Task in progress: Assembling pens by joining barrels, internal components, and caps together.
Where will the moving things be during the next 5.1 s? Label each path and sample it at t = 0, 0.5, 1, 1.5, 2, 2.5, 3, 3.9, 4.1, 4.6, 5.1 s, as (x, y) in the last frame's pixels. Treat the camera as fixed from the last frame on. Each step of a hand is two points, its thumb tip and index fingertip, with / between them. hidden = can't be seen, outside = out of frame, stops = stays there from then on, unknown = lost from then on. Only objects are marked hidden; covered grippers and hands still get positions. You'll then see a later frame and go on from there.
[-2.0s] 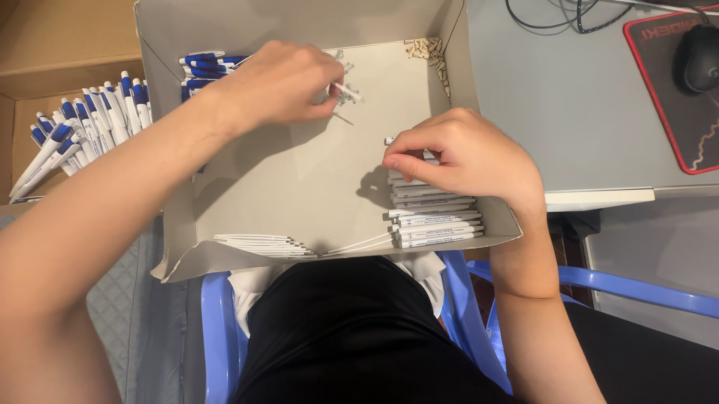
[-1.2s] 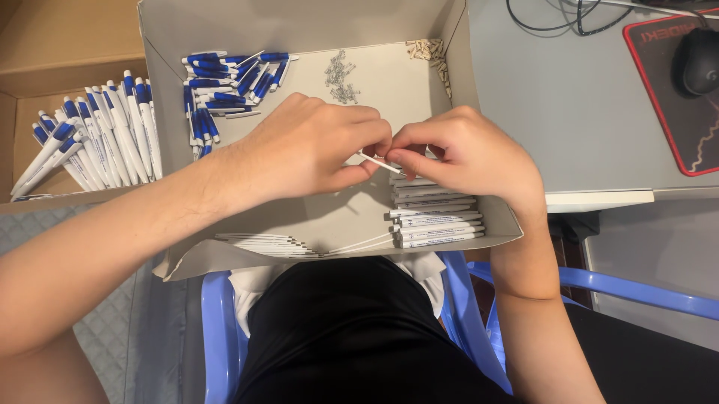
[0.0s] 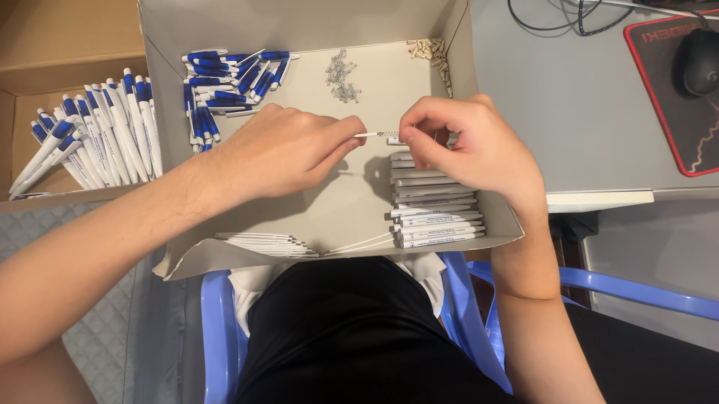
thin white ink refill: (357, 136) (366, 137) (325, 131) (327, 135) (336, 139) hidden hidden hidden hidden hidden hidden
small metal spring: (386, 135) (387, 139) (344, 127) (348, 135) hidden hidden hidden hidden hidden hidden hidden
white pen barrel: (398, 141) (402, 142) (405, 142) (386, 137) (362, 143) (364, 145) (358, 151) (357, 159) stops
left hand: (349, 142)/(350, 148) (362, 142)/(357, 146) (314, 135)/(319, 119) (304, 137)/(308, 132) (291, 137)/(307, 137) (353, 134)/(373, 120) (241, 182)/(235, 169) (221, 206)/(228, 205) (221, 203)/(228, 205) (196, 111)/(196, 110) (318, 155)/(329, 136)
right hand: (409, 136)/(401, 144) (402, 130)/(403, 155) (410, 141)/(415, 135) (379, 141)/(379, 135) (366, 152)/(369, 143) (364, 150)/(364, 145) (365, 155)/(360, 148) (368, 162)/(362, 158) (367, 161)/(359, 156) (365, 160)/(353, 156) (361, 164)/(368, 164)

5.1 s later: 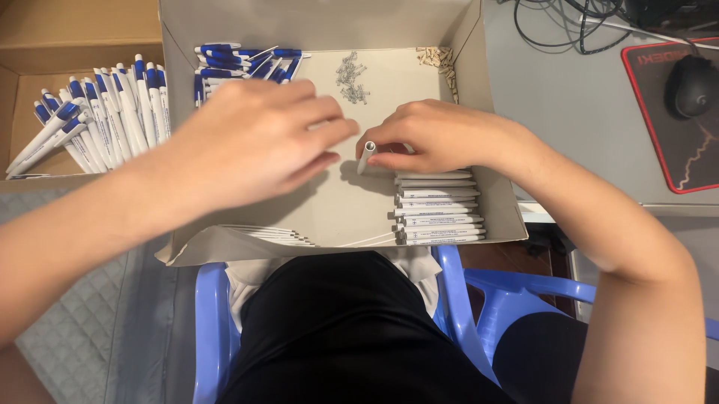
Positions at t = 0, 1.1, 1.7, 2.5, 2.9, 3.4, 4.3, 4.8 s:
white pen barrel: (365, 157) (358, 153) stops
left hand: (332, 152)/(345, 135) (310, 166)/(374, 142) (299, 161)/(368, 139) (299, 169)/(369, 140) (309, 171)/(372, 145) (307, 167)/(361, 136) (316, 181)/(365, 149) (319, 182)/(367, 150)
right hand: (371, 164)/(377, 164) (447, 65)/(453, 74) (462, 94)/(463, 99) (464, 82)/(458, 84) (463, 88)/(457, 87) (463, 87)/(458, 90) (463, 79)/(460, 86) (407, 92)/(409, 95)

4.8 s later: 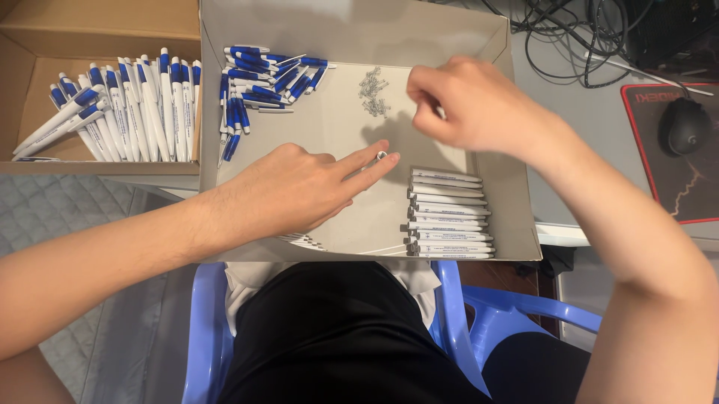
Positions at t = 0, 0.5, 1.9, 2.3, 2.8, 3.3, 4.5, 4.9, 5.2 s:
white pen barrel: (376, 160) (381, 161) (378, 170) (382, 171) (381, 177) (377, 177) stops
left hand: (338, 188)/(389, 160) (338, 186)/(393, 156) (308, 159)/(315, 150) (219, 123)/(227, 137) (236, 124)/(236, 134) (241, 120)/(248, 122) (376, 149)/(360, 145) (384, 152)/(367, 148) (385, 154)/(368, 147)
right hand: (430, 108)/(432, 112) (403, 145)/(400, 146) (394, 156)/(396, 159) (388, 160)/(384, 163) (388, 166)/(375, 177) (385, 165)/(370, 175) (380, 169)/(368, 177) (378, 174)/(370, 181) (380, 180)/(371, 180)

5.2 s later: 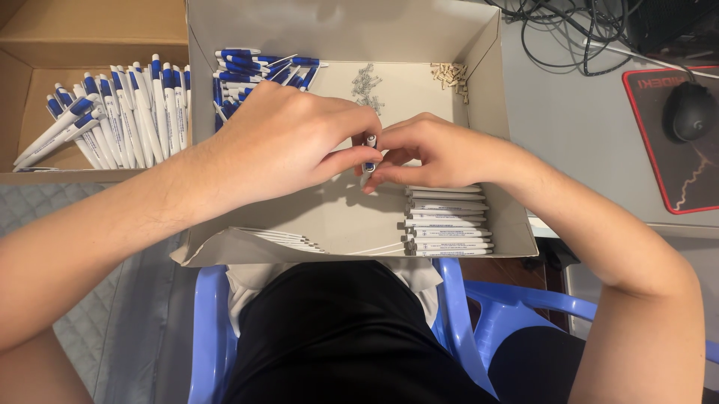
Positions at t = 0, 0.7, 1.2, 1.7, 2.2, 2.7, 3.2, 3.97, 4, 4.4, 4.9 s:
white pen barrel: (365, 178) (367, 179) (386, 150) (398, 152) stops
blue pen cap with white clicker: (370, 154) (368, 155) (338, 146) (339, 159) stops
left hand: (375, 152)/(358, 146) (372, 153)/(356, 144) (340, 156)/(328, 136) (345, 171)/(329, 151) (348, 166)/(334, 148) (334, 158)/(331, 143) (335, 159)/(335, 147) (333, 163)/(335, 155) stops
right hand: (372, 179)/(364, 179) (373, 179)/(360, 180) (375, 158)/(356, 151) (375, 162)/(368, 154) (374, 160)/(368, 152) (378, 155)/(367, 153) (376, 149)/(360, 150) (376, 147)/(359, 147) (376, 147)/(359, 148) (373, 151)/(358, 153) (374, 155)/(357, 154)

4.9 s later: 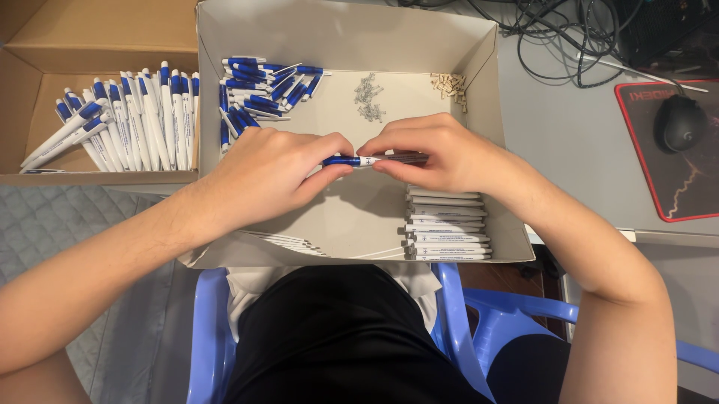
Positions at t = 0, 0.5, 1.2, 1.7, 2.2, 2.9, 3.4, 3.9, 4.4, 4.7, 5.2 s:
white pen barrel: (399, 158) (399, 159) (383, 159) (391, 161) stops
blue pen cap with white clicker: (339, 162) (342, 165) (320, 162) (327, 172) stops
left hand: (342, 168)/(342, 160) (349, 171)/(350, 162) (325, 165)/(335, 161) (338, 181)/(347, 162) (336, 175)/(342, 168) stops
right hand: (377, 160)/(360, 159) (376, 163)/(369, 158) (416, 159)/(400, 152) (425, 158)/(411, 152) (425, 160)/(415, 146) (426, 160)/(417, 144) (428, 158)/(417, 158) (425, 161)/(417, 149) (429, 158)/(418, 158) (430, 157)/(420, 162) (431, 158)/(416, 146)

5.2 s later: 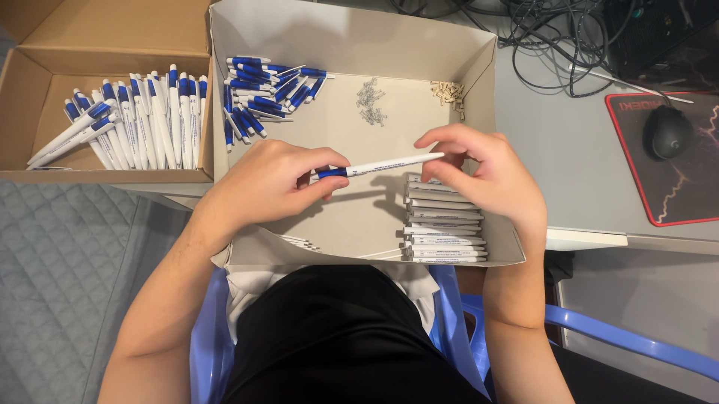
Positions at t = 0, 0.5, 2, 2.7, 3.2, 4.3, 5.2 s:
right hand: (430, 162)/(417, 150) (430, 163)/(418, 161) (429, 162)/(414, 167) (427, 163)/(415, 174) (422, 169)/(413, 181) (424, 171)/(412, 177) (422, 167)/(421, 194)

